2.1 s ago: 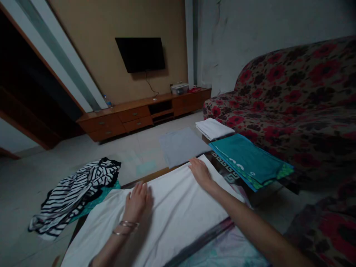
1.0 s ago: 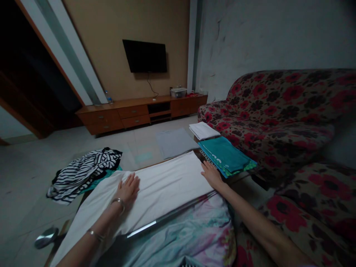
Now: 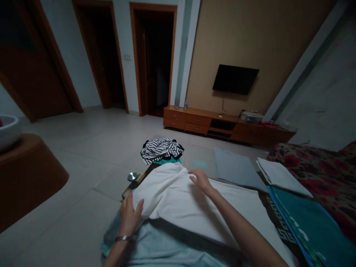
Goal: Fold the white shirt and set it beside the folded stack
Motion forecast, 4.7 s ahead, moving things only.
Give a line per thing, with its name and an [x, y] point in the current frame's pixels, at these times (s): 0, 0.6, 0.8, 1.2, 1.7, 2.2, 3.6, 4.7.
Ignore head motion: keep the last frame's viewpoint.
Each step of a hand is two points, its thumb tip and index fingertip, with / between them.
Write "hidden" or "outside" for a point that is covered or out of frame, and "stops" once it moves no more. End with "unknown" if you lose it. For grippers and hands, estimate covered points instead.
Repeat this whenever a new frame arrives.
white T-shirt: [192, 204] [200, 210] [200, 212] [198, 214] [197, 203] [195, 206] [196, 205] [201, 202]
left hand: [140, 199]/[132, 192] [137, 221]/[123, 210] [139, 225]/[137, 210] [126, 232]/[134, 220] [135, 194]/[134, 184] [138, 183]/[142, 180] [136, 181]/[141, 179] [149, 221]/[156, 205]
right hand: [191, 177]/[189, 174] [186, 191]/[185, 193] [194, 188]/[192, 188] [159, 174]/[158, 172] [170, 151]/[171, 153] [168, 153]/[170, 153] [184, 169]/[179, 168] [198, 171]/[199, 171]

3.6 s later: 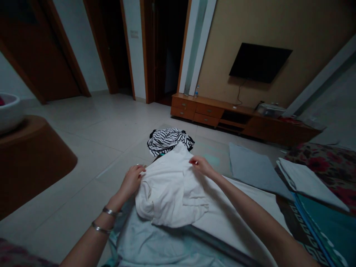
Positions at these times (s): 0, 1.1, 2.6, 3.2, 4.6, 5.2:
white T-shirt: [203, 202] [208, 215] [199, 203] [187, 203] [191, 198] [186, 198]
left hand: [140, 176]/[146, 174] [155, 225]/[164, 208] [125, 175]/[127, 171] [124, 194]/[130, 188] [134, 178]/[133, 175] [130, 178]/[130, 179]
right hand: [195, 166]/[190, 164] [226, 177]/[225, 177] [160, 179]/[158, 180] [140, 170]/[142, 171] [164, 159]/[159, 157] [153, 162]/[152, 160]

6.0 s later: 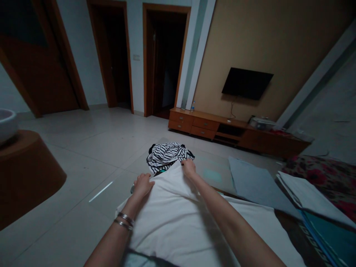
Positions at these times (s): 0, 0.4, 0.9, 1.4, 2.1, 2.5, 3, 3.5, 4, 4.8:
white T-shirt: [192, 221] [191, 220] [190, 218] [191, 220] [192, 219] [190, 217] [186, 217] stops
right hand: [183, 166]/[180, 165] [181, 161]/[180, 161] [178, 164]/[178, 160] [181, 163]/[178, 161] [179, 163]/[177, 162] [178, 154]/[177, 154] [182, 156]/[181, 156] [190, 170]/[191, 171] [192, 170]/[190, 169] [191, 168]/[192, 168]

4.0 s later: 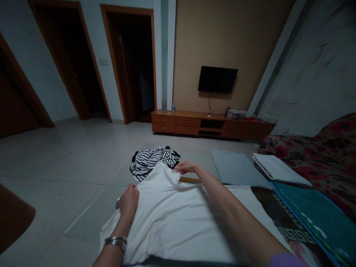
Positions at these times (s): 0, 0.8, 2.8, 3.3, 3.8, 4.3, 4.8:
white T-shirt: [177, 218] [176, 218] [176, 218] [175, 220] [173, 214] [179, 208] [183, 220]
left hand: [135, 190]/[135, 189] [136, 189]/[135, 188] [135, 191]/[135, 190] [132, 188]/[131, 187] [133, 191]/[132, 188] [130, 193]/[127, 200] [117, 218]/[113, 221]
right hand: [177, 171]/[175, 171] [175, 169]/[176, 169] [163, 165]/[162, 163] [157, 156]/[156, 156] [174, 163]/[172, 159] [291, 231]/[293, 234] [276, 236]/[279, 238]

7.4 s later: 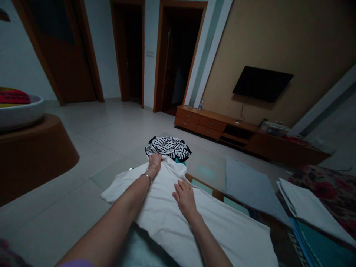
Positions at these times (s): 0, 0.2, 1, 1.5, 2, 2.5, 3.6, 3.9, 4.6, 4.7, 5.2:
left hand: [162, 158]/[162, 158] [164, 160]/[163, 157] [121, 180]/[115, 177] [121, 179]/[115, 180] [149, 233]/[166, 225] [152, 231]/[173, 231] [169, 228]/[177, 215] outside outside outside outside
right hand: [175, 193]/[174, 185] [175, 193]/[174, 184] [199, 203]/[197, 194] [224, 242]/[225, 228] outside [217, 230]/[213, 225] [210, 194]/[208, 189] [202, 208]/[199, 199] [203, 209]/[199, 199] [199, 208]/[195, 199] [191, 200]/[187, 191]

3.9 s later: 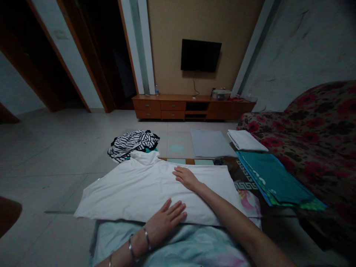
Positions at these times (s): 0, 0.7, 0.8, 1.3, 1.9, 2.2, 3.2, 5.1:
white T-shirt: [160, 191] [160, 191] [160, 191] [160, 191] [160, 191] [169, 193] [171, 194] [169, 189]
left hand: [174, 221]/[187, 216] [179, 230]/[193, 225] [178, 225]/[192, 220] [179, 224]/[194, 218] [201, 233]/[209, 219] [168, 173]/[172, 168] [145, 157]/[139, 160] [130, 160]/[127, 162]
right hand: [177, 178]/[173, 173] [177, 178]/[173, 173] [173, 179]/[169, 174] [165, 177]/[161, 172] [223, 171]/[221, 167] [223, 171]/[226, 166] [163, 155]/[166, 157] [160, 160]/[157, 161]

